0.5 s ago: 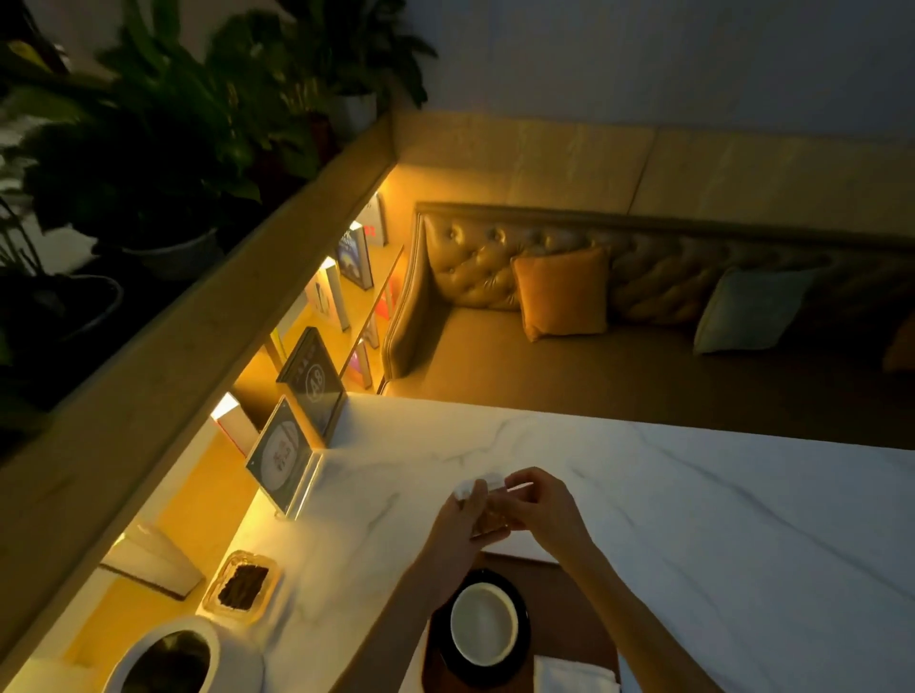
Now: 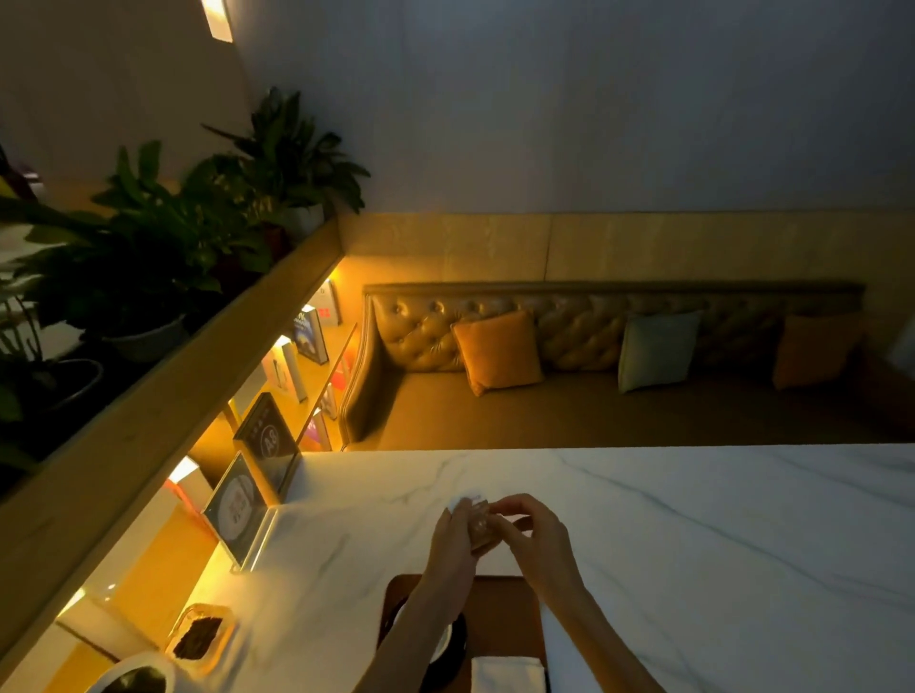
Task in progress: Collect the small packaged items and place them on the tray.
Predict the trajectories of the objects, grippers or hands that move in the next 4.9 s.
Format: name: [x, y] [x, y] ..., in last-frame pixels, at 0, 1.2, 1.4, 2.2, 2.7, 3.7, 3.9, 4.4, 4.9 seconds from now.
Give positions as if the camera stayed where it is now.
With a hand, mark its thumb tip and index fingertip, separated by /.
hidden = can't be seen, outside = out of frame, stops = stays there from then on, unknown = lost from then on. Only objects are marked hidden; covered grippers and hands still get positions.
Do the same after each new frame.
small wrapped brown biscuit: [479, 520] [652, 504] [662, 509] [567, 579] [519, 549] [517, 610] [510, 602] [508, 609] [509, 610]
left hand: [471, 501]/[491, 505] [624, 497]/[632, 465] [626, 507]/[647, 476] [537, 575]/[535, 575] [498, 550]/[494, 548] [496, 609]/[499, 610] [492, 602]/[499, 604] [490, 622]/[491, 603] [488, 644]/[500, 608]
right hand: [491, 519]/[491, 510] [671, 506]/[672, 466] [686, 509]/[687, 466] [590, 559]/[575, 553] [539, 548]/[533, 525] [539, 612]/[533, 608] [530, 608]/[526, 600] [520, 624]/[519, 610] [517, 625]/[512, 608]

